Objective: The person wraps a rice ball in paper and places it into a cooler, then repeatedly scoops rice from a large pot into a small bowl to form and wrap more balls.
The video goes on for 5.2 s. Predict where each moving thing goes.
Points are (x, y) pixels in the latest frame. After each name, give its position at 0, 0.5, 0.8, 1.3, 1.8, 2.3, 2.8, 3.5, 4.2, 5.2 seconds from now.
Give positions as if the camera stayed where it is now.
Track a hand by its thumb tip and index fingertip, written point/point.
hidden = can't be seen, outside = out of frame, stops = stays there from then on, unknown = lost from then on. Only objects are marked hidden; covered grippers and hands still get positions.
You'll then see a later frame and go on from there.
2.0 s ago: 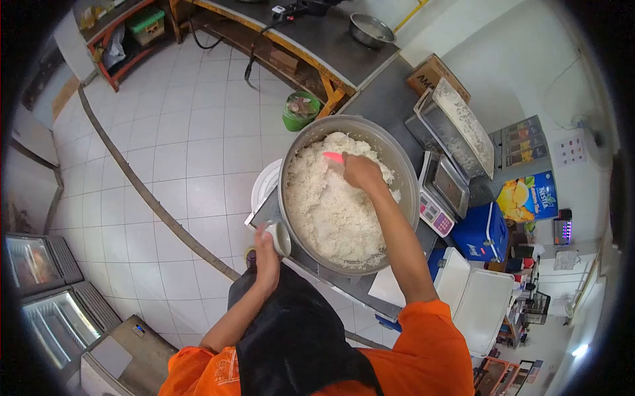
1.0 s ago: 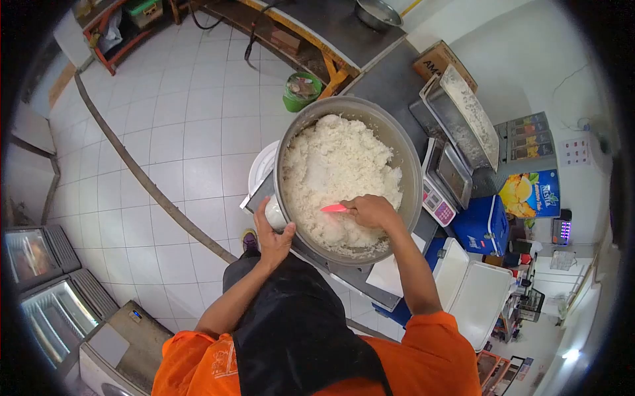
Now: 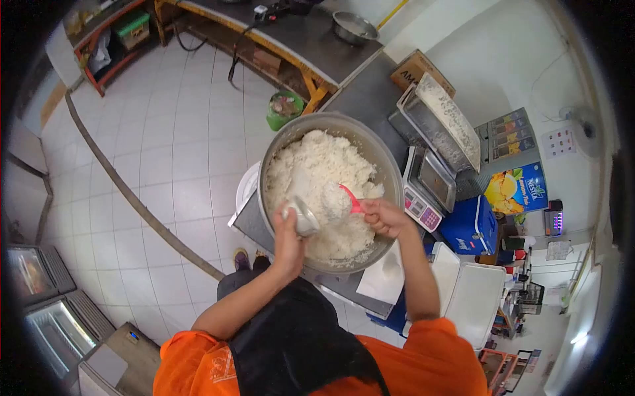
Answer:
pink rice paddle: (349, 200) (349, 210) (384, 204) (351, 207) (380, 203) (373, 205) (341, 214) (341, 217) (339, 239) (339, 239)
small white bowl: (301, 217) (333, 210) (328, 198) (330, 205) (325, 199) (323, 203) (325, 209) (312, 208) (353, 280) (358, 260)
rice ball: hidden hidden hidden hidden hidden hidden hidden (313, 206) (353, 280) (359, 260)
left hand: (288, 208)/(293, 200) (332, 194)/(347, 196) (324, 182)/(338, 183) (328, 191)/(334, 188) (319, 181)/(329, 182) (318, 187)/(329, 188) (326, 193)/(336, 196) (309, 192)/(324, 193) (351, 254)/(366, 262) (379, 283)/(379, 277)
right hand: (362, 206)/(353, 207) (364, 236)/(365, 214) (397, 222)/(393, 216) (362, 224)/(360, 224) (389, 222)/(384, 218) (384, 221)/(375, 225) (359, 229)/(355, 230) (357, 230)/(344, 238) (342, 301)/(392, 269) (388, 291)/(391, 288)

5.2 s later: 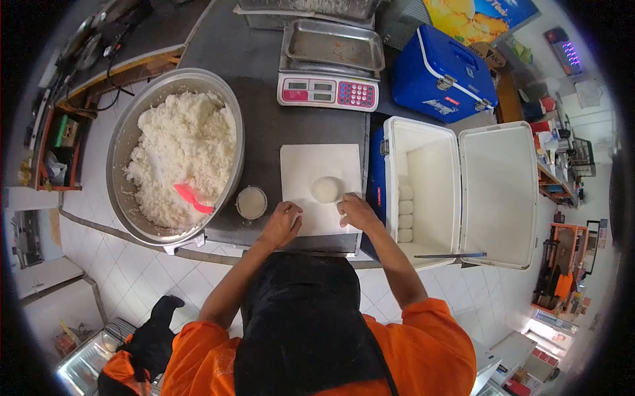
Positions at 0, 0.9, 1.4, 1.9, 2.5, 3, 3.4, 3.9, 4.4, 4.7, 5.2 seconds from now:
rice ball: (325, 189) hidden hidden hidden (325, 192) (328, 188) (324, 194) (325, 193) (387, 208) (429, 180) (403, 179)
white wrapping paper sheet: (320, 189) (325, 184) (327, 177) (325, 182) (326, 191) (328, 188) (325, 193) (325, 193) (387, 208) (428, 180) (404, 178)
left hand: (299, 219)/(298, 210) (299, 184)/(297, 179) (331, 207)/(332, 192) (330, 202)/(330, 188) (309, 207)/(310, 194) (310, 183)/(311, 171) (311, 209)/(310, 191) (310, 197)/(318, 194) (383, 195)/(386, 201) (403, 185)/(393, 175) (339, 250)/(331, 247)
right hand: (340, 219)/(343, 213) (350, 180)/(348, 178) (341, 169)/(342, 168) (338, 179)/(338, 180) (342, 204)/(342, 198) (342, 186)/(344, 176) (327, 210)/(337, 184) (317, 197)/(333, 190) (389, 220)/(404, 198) (429, 186)/(430, 170) (403, 181)/(398, 175)

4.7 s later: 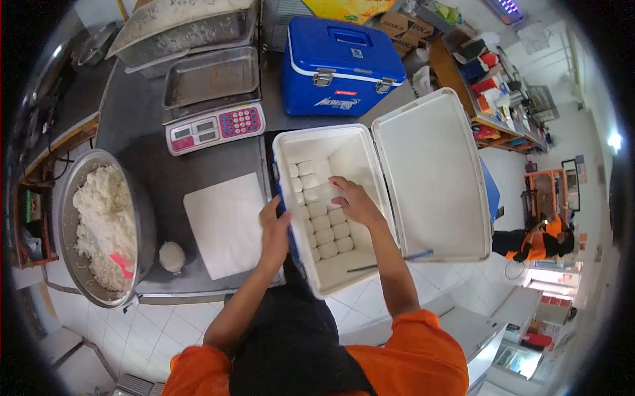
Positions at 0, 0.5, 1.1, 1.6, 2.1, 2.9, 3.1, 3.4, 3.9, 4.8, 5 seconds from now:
pink rice paddle: (122, 264) (122, 264) (122, 264) (122, 264) (122, 264) (122, 264) (122, 264) (122, 264) (116, 263) (126, 280) (133, 280)
small white bowl: (172, 256) (172, 256) (172, 256) (181, 259) (225, 230) (212, 282) (159, 315) (112, 373) (82, 324) (32, 220) (36, 208)
rice ball: (171, 256) (171, 256) (171, 256) (183, 257) (230, 227) (232, 225) (232, 225) (232, 225) hidden hidden hidden
left hand: (284, 215)/(279, 203) (247, 289)/(246, 284) (199, 273)/(174, 282) (192, 261)/(165, 258) (210, 290)/(180, 272) unknown
right hand: (334, 199)/(331, 181) (329, 189)/(323, 183) (310, 181)/(309, 177) (208, 247)/(204, 249) (218, 237)/(225, 217) (214, 289)/(218, 268) (162, 319)/(160, 298) (111, 371)/(107, 360) (116, 272)/(119, 263) (125, 272)/(130, 274) (132, 279)/(135, 283)

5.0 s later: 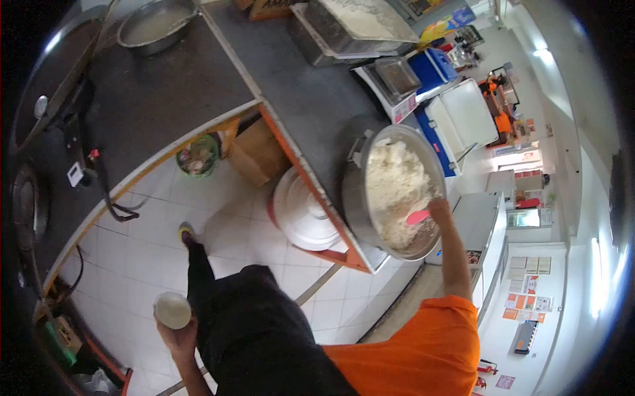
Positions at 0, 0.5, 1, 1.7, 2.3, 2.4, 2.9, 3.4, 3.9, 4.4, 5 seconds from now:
pink rice paddle: (419, 216) (78, 41) (57, 59) (246, 181) (249, 227) (165, 183) (58, 68) (71, 113) (189, 226) (360, 351) (417, 320)
small white bowl: (173, 311) (58, 219) (58, 241) (229, 187) (217, 243) (159, 255) (69, 235) (70, 151) (188, 236) (352, 347) (429, 319)
left hand: (157, 308)/(170, 298) (50, 229)/(57, 212) (52, 251)/(57, 233) (221, 156)/(247, 166) (191, 223)/(214, 219) (139, 248)/(157, 233) (60, 230)/(69, 218) (62, 142)/(73, 133) (185, 203)/(208, 222) (353, 330)/(364, 338) (434, 309)/(432, 314)
right hand: (429, 207)/(430, 209) (86, 33)/(93, 27) (61, 54)/(66, 51) (271, 218)/(274, 191) (286, 258)/(280, 238) (193, 208)/(188, 188) (58, 58)/(64, 54) (71, 113)/(74, 117) (214, 256)/(214, 233) (372, 375)/(376, 369) (429, 330)/(426, 329)

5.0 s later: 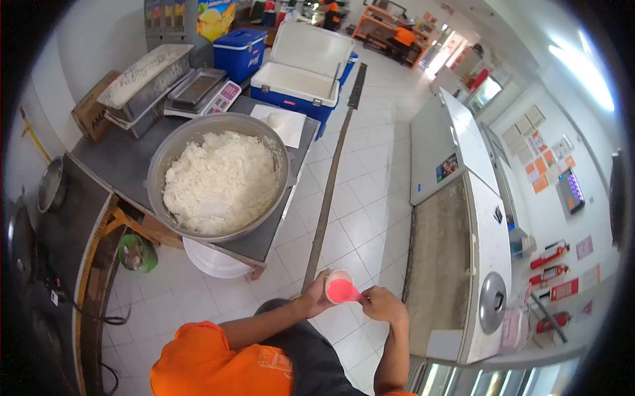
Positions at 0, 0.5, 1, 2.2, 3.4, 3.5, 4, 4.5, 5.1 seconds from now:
pink rice paddle: (345, 292) (310, 152) (229, 151) (249, 179) (249, 162) (233, 145) (230, 158) (265, 183) (236, 166)
small white bowl: (338, 286) (313, 204) (283, 233) (273, 226) (272, 241) (260, 207) (235, 173) (231, 208) (237, 174)
left hand: (333, 270)/(348, 276) (294, 198)/(309, 189) (278, 245)/(273, 232) (266, 241)/(261, 233) (278, 257)/(264, 249) (265, 226)/(249, 221) (224, 185)/(222, 172) (223, 225)/(216, 213) (221, 185)/(221, 175)
right hand: (362, 299)/(362, 299) (328, 152)/(323, 146) (240, 147)/(241, 151) (256, 160)/(252, 162) (253, 156)/(256, 154) (242, 142)/(246, 137) (248, 140)/(237, 142) (262, 170)/(258, 176) (249, 148)/(240, 150)

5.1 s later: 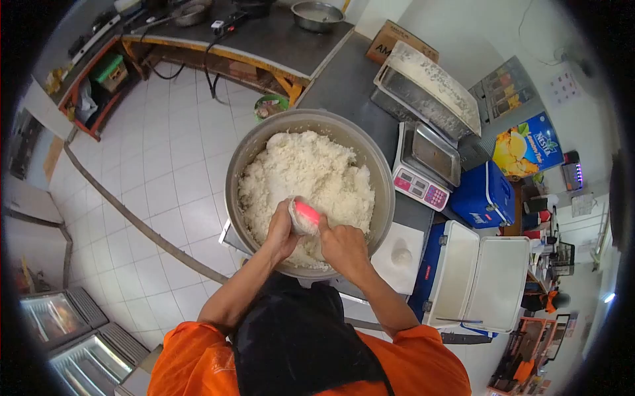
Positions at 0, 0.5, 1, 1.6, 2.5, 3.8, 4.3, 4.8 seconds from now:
pink rice paddle: (310, 214) (320, 212) (334, 199) (322, 208) (315, 209) (321, 242) stops
small white bowl: (303, 217) (306, 202) (302, 205) (292, 206) (271, 212) (358, 260) stops
left hand: (287, 197)/(302, 196) (290, 188)/(308, 187) (285, 188)/(303, 187) (280, 191)/(299, 191) (254, 196)/(274, 192) (385, 296)/(387, 305) (393, 283)/(388, 279) (394, 280)/(389, 271)
right hand: (330, 229)/(330, 218) (333, 223)/(330, 224) (339, 216)/(332, 225) (338, 226)/(336, 227) (317, 231)/(308, 242) (354, 273)/(371, 251) (409, 281)/(412, 275) (407, 278)/(404, 276)

